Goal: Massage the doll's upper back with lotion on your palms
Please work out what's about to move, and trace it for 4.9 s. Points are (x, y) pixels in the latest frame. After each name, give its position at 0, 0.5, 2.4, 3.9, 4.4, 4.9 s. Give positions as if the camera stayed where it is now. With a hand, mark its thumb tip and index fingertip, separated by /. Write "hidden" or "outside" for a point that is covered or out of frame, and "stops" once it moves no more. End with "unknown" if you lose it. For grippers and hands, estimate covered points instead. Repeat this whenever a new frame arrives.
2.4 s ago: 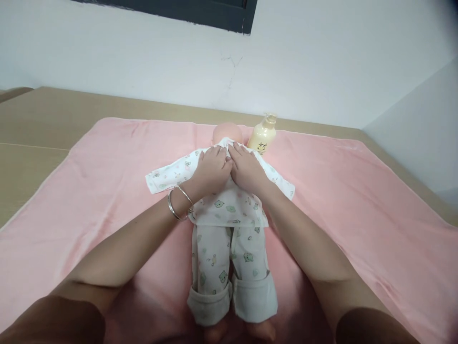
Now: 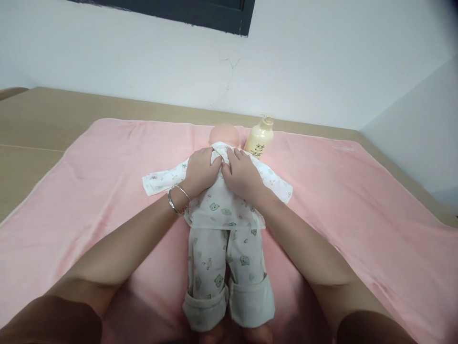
left hand: (218, 157)/(218, 163) (218, 157)/(219, 162) (215, 158)/(219, 153) (243, 92)/(256, 106) (195, 97)/(223, 109) (197, 85)/(240, 124)
right hand: (225, 163)/(228, 149) (225, 162)/(227, 148) (228, 158)/(222, 147) (250, 138)/(258, 112) (248, 135)/(255, 112) (227, 129)/(221, 99)

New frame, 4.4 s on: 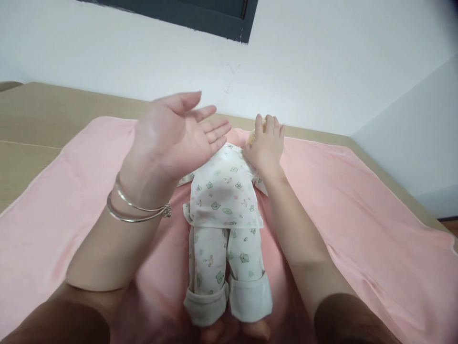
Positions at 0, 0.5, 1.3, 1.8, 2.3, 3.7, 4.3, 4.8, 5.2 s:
left hand: (202, 100)/(227, 112) (207, 90)/(244, 127) unknown
right hand: (248, 138)/(255, 116) (234, 132)/(226, 103) (184, 224)/(168, 148) (181, 269)/(193, 146) (195, 184)/(196, 143) (226, 159)/(223, 149) (222, 166)/(215, 154) (220, 170)/(215, 156) (221, 170)/(220, 155)

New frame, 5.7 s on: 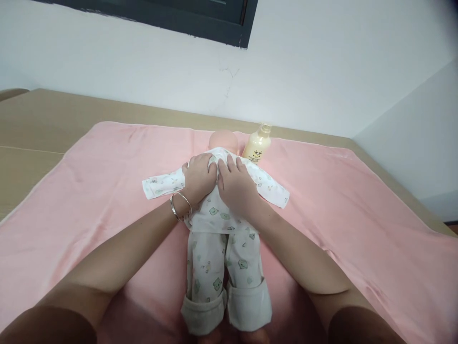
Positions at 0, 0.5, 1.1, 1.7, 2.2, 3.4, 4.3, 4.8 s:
left hand: (211, 163)/(215, 157) (222, 171)/(222, 157) (219, 170)/(219, 169) (220, 168)/(217, 164) (220, 166)/(218, 162) (221, 168)/(216, 168) (216, 162)/(218, 160) (212, 162)/(216, 157)
right hand: (222, 173)/(220, 159) (227, 167)/(229, 154) (228, 168)/(233, 157) (227, 165)/(227, 158) unknown

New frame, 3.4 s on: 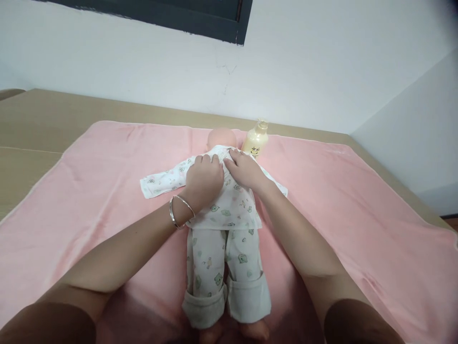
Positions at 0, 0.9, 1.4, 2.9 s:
left hand: (219, 165)/(215, 166) (214, 160)/(217, 158) (210, 159)/(214, 155) (223, 120)/(230, 128)
right hand: (226, 159)/(226, 155) (220, 170)/(222, 156) (227, 158)/(218, 145) (248, 141)/(249, 121)

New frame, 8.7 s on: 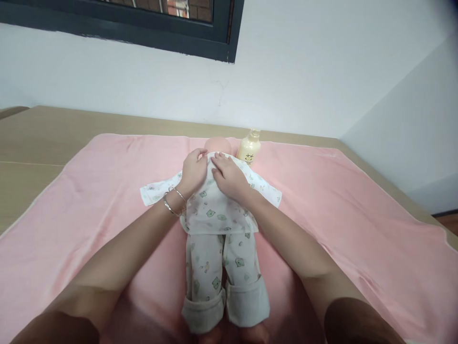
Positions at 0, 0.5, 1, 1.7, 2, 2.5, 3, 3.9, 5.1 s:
left hand: (206, 157)/(210, 152) (206, 166)/(213, 160) (206, 167)/(213, 160) (208, 167)/(213, 161) (212, 168)/(216, 165) (213, 169)/(215, 168) (213, 168)/(215, 168) (216, 171)/(214, 172) (215, 167)/(212, 166)
right hand: (215, 168)/(210, 157) (215, 171)/(215, 159) (214, 174)/(214, 159) (219, 169)/(224, 157) (220, 169)/(225, 156) (220, 168)/(221, 161) (223, 173)/(219, 174) (222, 166)/(222, 164) (223, 166)/(223, 169)

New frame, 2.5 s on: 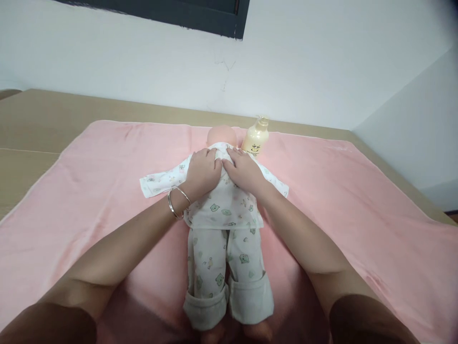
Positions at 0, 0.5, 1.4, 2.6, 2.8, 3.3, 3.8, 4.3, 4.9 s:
left hand: (216, 160)/(218, 159) (217, 159)/(218, 159) (220, 163)/(217, 164) (219, 159)/(216, 157) (222, 163)/(219, 160) (217, 156)/(217, 163) (214, 157)/(218, 165) (218, 168)/(221, 171) (216, 159)/(219, 157)
right hand: (224, 160)/(225, 152) (227, 165)/(223, 165) (227, 157)/(226, 155) (227, 158)/(228, 160) (227, 157)/(227, 155) (225, 163)/(226, 165) (228, 161)/(226, 156) (228, 154)/(228, 156) (223, 160)/(228, 149)

